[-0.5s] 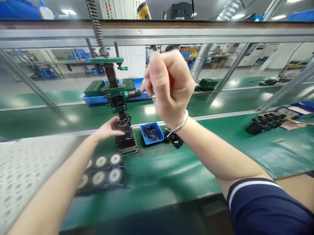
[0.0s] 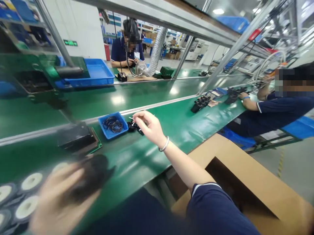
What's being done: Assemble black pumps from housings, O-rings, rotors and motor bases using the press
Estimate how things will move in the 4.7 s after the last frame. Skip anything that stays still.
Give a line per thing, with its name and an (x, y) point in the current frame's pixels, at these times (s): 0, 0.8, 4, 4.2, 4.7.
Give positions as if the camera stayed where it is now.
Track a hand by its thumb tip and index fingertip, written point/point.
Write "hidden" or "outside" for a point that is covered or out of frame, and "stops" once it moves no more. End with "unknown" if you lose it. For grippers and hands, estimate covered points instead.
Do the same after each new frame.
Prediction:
assembled black pump: (89, 176) (125, 158) (192, 108) stops
black pump housing with white shaft: hidden hidden (160, 117) (157, 122) (131, 143)
left hand: (108, 178)/(105, 159) (131, 165)/(124, 149) unknown
right hand: (137, 119)/(135, 118) (127, 160)/(127, 142) (158, 121)/(156, 119) (160, 121)/(162, 120) (134, 137)/(137, 138)

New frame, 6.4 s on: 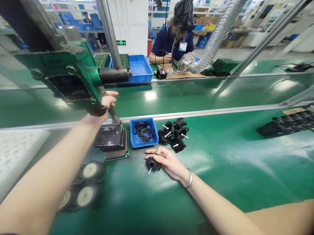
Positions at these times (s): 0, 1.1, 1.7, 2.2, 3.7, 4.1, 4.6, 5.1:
left hand: (115, 99)/(116, 94) (114, 148)/(123, 127) (114, 149)/(126, 127) (115, 148)/(122, 126) (117, 147)/(120, 125) (116, 147)/(121, 124) (117, 148)/(122, 124) (80, 216)/(96, 180)
right hand: (155, 157)/(159, 157) (154, 161)/(158, 160) (154, 161)/(158, 160) (153, 161)/(158, 161) (153, 160)/(158, 160) (153, 161)/(158, 160) (153, 160)/(157, 160) (156, 154)/(153, 154)

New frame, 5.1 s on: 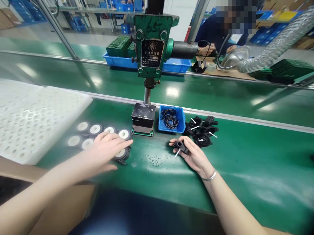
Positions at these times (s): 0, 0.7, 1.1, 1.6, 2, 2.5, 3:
black pump housing with white shaft: (181, 147) (183, 148) (176, 145) (157, 146) (150, 151) (150, 157) (148, 158)
motor base with white rotor: (121, 153) (139, 157) (149, 159) (149, 160) (146, 160) (142, 160) (140, 162)
left hand: (116, 164)/(131, 142) (141, 172)/(150, 157) (150, 168)/(151, 146) (151, 171)/(148, 143) (151, 171)/(148, 143) (150, 170)/(149, 146) (149, 169)/(150, 151)
right hand: (183, 140)/(180, 140) (194, 138)/(180, 140) (184, 142)/(173, 140) (158, 145)/(157, 141) (150, 152)/(149, 146) (146, 161)/(149, 152) (146, 162)/(149, 156)

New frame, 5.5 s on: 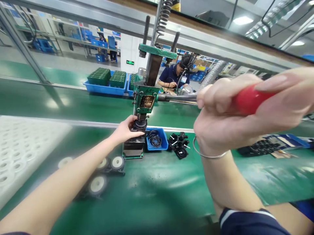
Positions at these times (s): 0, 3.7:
black pump housing with white shaft: (141, 123) (176, 182)
motor base with white rotor: (139, 129) (150, 183)
left hand: (143, 134)/(139, 122) (158, 187)/(158, 172)

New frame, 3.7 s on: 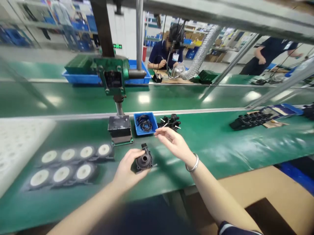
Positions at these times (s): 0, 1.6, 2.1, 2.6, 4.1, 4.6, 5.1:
black pump housing with white shaft: (144, 159) (237, 127) (236, 123) (230, 125) stops
motor base with white rotor: (142, 164) hidden hidden (229, 127) stops
black pump housing with white shaft: (174, 127) (174, 127) (174, 127) (174, 127) (181, 132) (158, 139) (151, 143)
motor base with white rotor: (104, 151) (104, 151) (104, 151) (104, 151) (139, 165) stops
right hand: (159, 137)/(156, 132) (231, 127)/(240, 126) (230, 122)/(237, 122) (185, 133)/(184, 128) (187, 135)/(181, 130) (166, 136)/(157, 133) (156, 138)/(150, 139)

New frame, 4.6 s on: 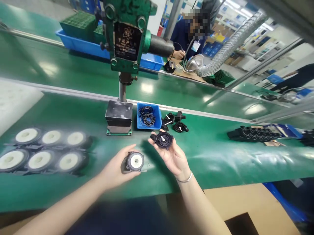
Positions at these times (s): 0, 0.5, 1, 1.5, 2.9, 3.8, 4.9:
black pump housing with white shaft: (163, 140) (157, 144) (143, 154) (145, 159) (143, 159) (141, 159) (128, 95)
motor base with white rotor: (135, 162) (136, 162) (133, 162) (129, 162) (127, 163) (127, 166) (122, 102)
left hand: (138, 171)/(135, 146) (139, 172)/(136, 147) (138, 172)/(135, 145) (138, 172)/(135, 146) (138, 172)/(134, 146) (139, 173)/(139, 157) (131, 108)/(123, 92)
right hand: (173, 137)/(163, 131) (161, 137)/(153, 136) (141, 152)/(137, 148) (139, 161)/(134, 153) (136, 165)/(137, 157) (134, 168)/(138, 155) unknown

